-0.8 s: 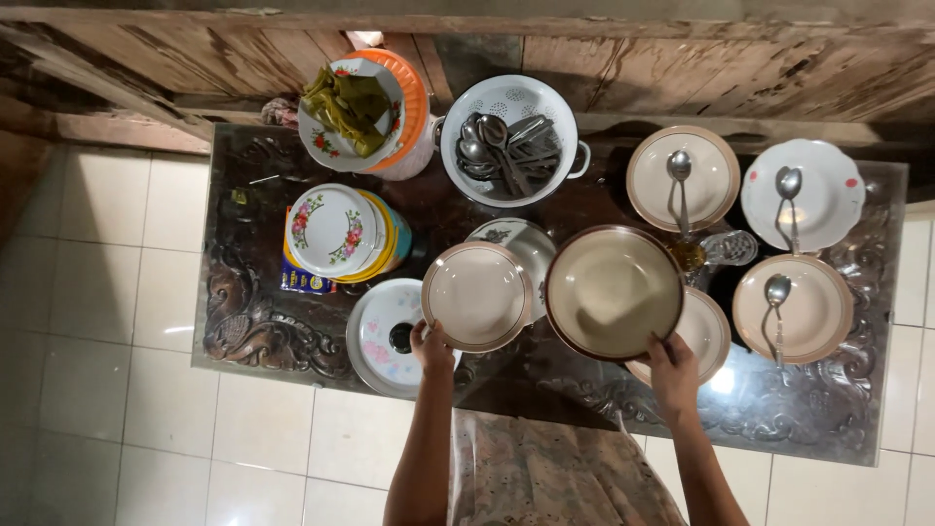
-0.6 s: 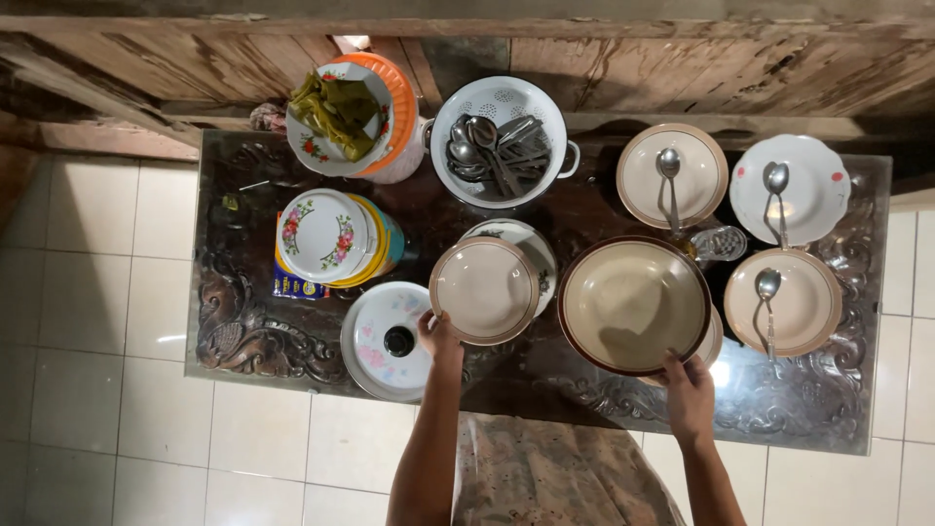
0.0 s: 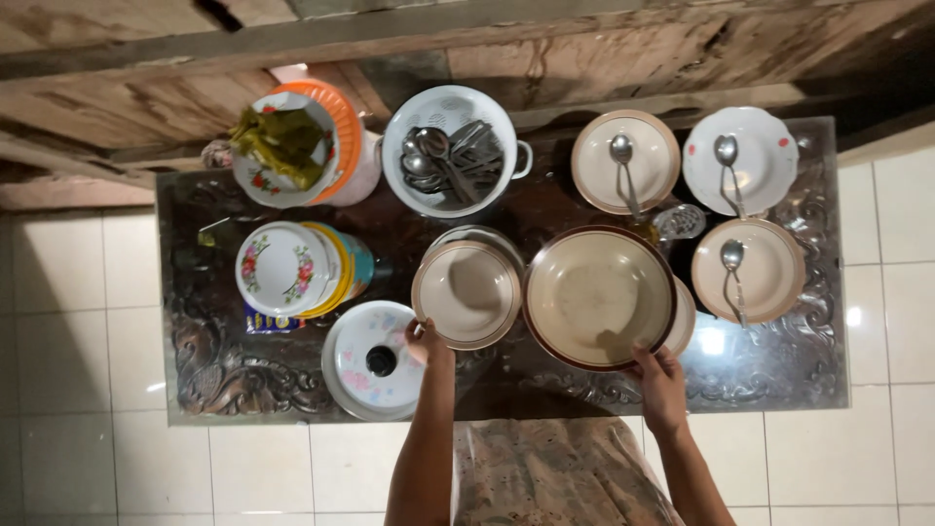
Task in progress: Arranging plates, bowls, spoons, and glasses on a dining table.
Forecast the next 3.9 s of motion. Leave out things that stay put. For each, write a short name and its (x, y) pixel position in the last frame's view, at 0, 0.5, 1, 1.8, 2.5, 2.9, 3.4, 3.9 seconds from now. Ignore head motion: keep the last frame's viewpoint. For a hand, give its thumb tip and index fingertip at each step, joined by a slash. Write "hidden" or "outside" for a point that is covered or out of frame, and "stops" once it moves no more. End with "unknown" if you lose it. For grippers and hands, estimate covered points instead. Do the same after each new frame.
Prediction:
deep plate with dark brown rim: (599, 298) (617, 270) (667, 240) (725, 208) (783, 151) (772, 141) (638, 141) (620, 154)
beige plate with tan striped rim: (625, 162) (625, 162) (625, 162) (629, 149) (615, 140) (610, 160) (560, 248) (574, 251)
metal spoon: (625, 165) (625, 165) (625, 165) (630, 151) (623, 142) (617, 164) (563, 251) (577, 254)
left hand: (429, 317)/(419, 316) (437, 312)/(429, 303) (542, 231)/(537, 216) (583, 185)/(569, 180) (567, 188)/(559, 181) (558, 219)/(545, 213) (514, 318)/(499, 305) (527, 320)/(513, 307)
right hand: (638, 346)/(629, 339) (658, 318)/(648, 316) (715, 286)/(706, 285) (775, 258)/(769, 253) (819, 207)/(816, 197) (792, 198)/(788, 192) (650, 184)/(642, 184) (627, 188)/(628, 193)

